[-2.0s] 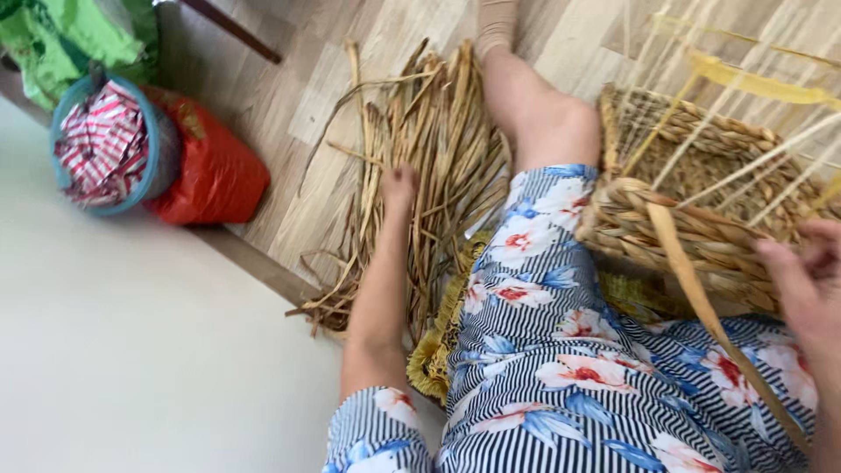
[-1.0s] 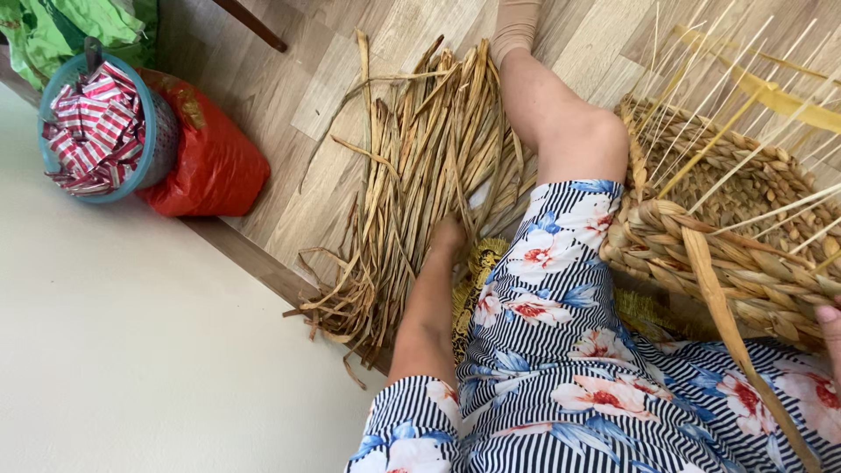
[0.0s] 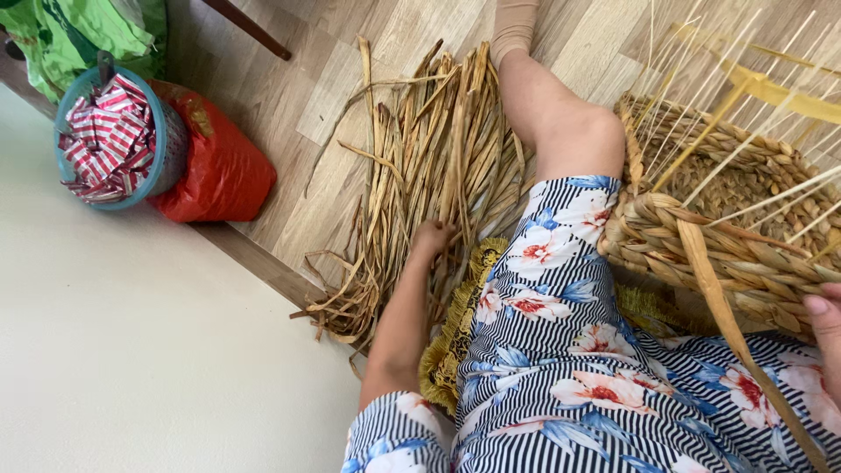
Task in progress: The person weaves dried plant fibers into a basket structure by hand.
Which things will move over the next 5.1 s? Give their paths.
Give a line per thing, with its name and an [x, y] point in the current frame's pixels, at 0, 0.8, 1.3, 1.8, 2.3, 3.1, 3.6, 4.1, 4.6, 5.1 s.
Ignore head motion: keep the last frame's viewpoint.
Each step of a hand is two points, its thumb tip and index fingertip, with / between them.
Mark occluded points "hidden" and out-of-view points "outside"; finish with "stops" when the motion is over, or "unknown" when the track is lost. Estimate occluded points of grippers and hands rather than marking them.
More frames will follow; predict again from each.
woven basket with yellow wire frame: [733, 194] [753, 211] [834, 230] outside outside [836, 224] outside outside outside outside
long dried fiber strand: [457, 151] [665, 235] [830, 367] outside outside outside outside outside outside outside
left hand: [447, 224]/[444, 228] [493, 172]/[494, 170] [689, 284]/[687, 272] [711, 258]/[717, 243] [676, 260]/[696, 249] [718, 236]/[711, 230] [730, 232]/[735, 225] [731, 240]/[725, 237] [745, 250]/[740, 241] [750, 268]/[753, 257]
right hand: [815, 303]/[820, 305] [718, 326]/[735, 298] [748, 341]/[776, 306] [754, 298]/[759, 288] [681, 241]/[695, 234] [813, 256]/[822, 267] [746, 284]/[732, 281] [814, 300]/[837, 292] [799, 315]/[824, 315] [784, 255]/[775, 238]

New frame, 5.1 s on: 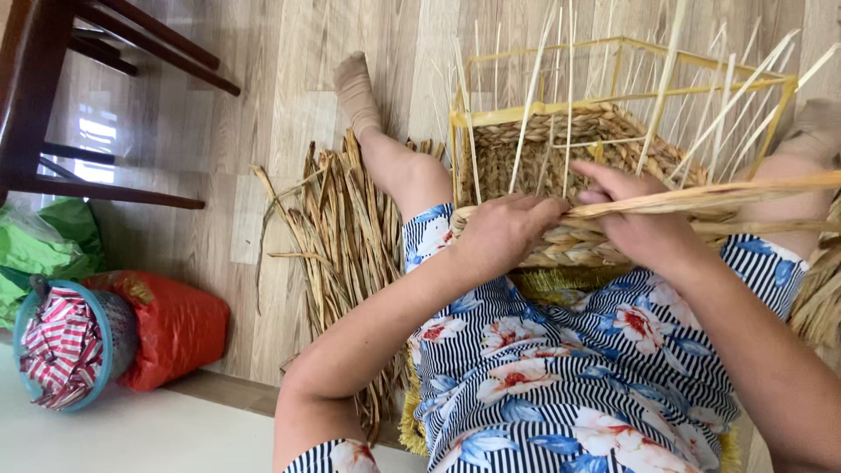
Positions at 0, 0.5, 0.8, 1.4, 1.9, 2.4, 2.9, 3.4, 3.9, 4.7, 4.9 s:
woven basket with yellow wire frame: [598, 160] [595, 154] [596, 152] [590, 153] [586, 158] [585, 156] [576, 157] [580, 147] [582, 151] [580, 149] [574, 155]
long dried fiber strand: [729, 194] [655, 304] [660, 311] [731, 244] [723, 124] [527, 109] [496, 153] [513, 149] [661, 213] [735, 214] [726, 220]
left hand: [558, 220]/[557, 210] [567, 209]/[572, 198] [571, 200]/[556, 202] [582, 212]/[580, 192] [571, 206]/[574, 194] [575, 194]/[564, 194] [568, 197]/[559, 201] [565, 195]/[565, 186] [561, 202]/[565, 190] [554, 198]/[554, 187] [556, 197]/[551, 190]
right hand: [582, 197]/[573, 186] [647, 220]/[650, 202] [619, 226]/[635, 205] [616, 206]/[628, 202] [605, 179]/[602, 173] [603, 174]/[603, 162] [600, 220]/[619, 188] [611, 251]/[633, 210] [688, 228]/[699, 230] [783, 227]/[790, 231] [672, 244]/[684, 241]

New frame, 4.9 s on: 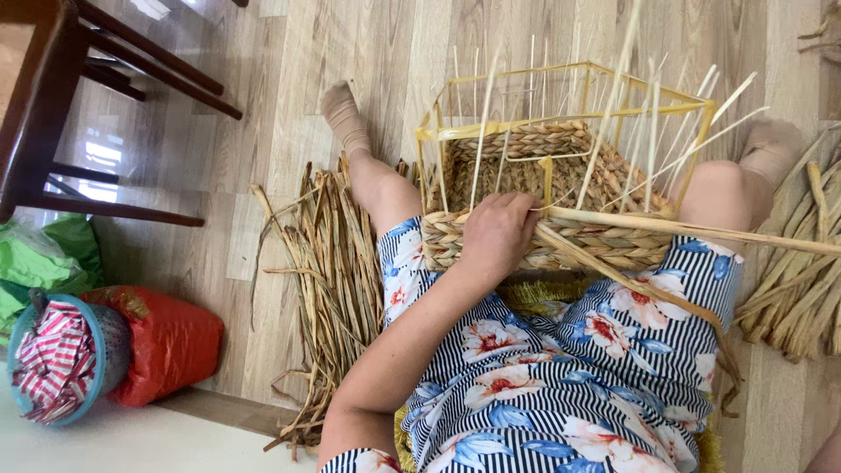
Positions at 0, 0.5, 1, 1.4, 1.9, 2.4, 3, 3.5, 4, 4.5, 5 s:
woven basket with yellow wire frame: [552, 171] [546, 171] [545, 171] [547, 172] [554, 171] [546, 172] [539, 173] [542, 176] [546, 169] [529, 170] [537, 173]
long dried fiber strand: [696, 231] [682, 221] [702, 203] [701, 228] [685, 242] [640, 273] [719, 235] [638, 201] [732, 261] [672, 223] [694, 218]
left hand: [538, 210]/[534, 204] [524, 202]/[521, 194] [558, 213]/[559, 206] [566, 231]/[573, 217] [562, 223]/[560, 215] [566, 227]/[574, 212] [592, 218]/[591, 210] [584, 217]/[583, 207] [591, 209]/[584, 207] [606, 235]/[603, 221] [596, 234]/[602, 221]
right hand: [651, 255]/[662, 252] [643, 265]/[652, 252] [660, 264]/[660, 246] [644, 213]/[659, 211] [591, 199]/[586, 195] [654, 239]/[657, 211] [619, 238]/[638, 234] [607, 220]/[606, 214] [648, 235]/[674, 234] [686, 224]/[707, 217] [633, 205]/[628, 207]

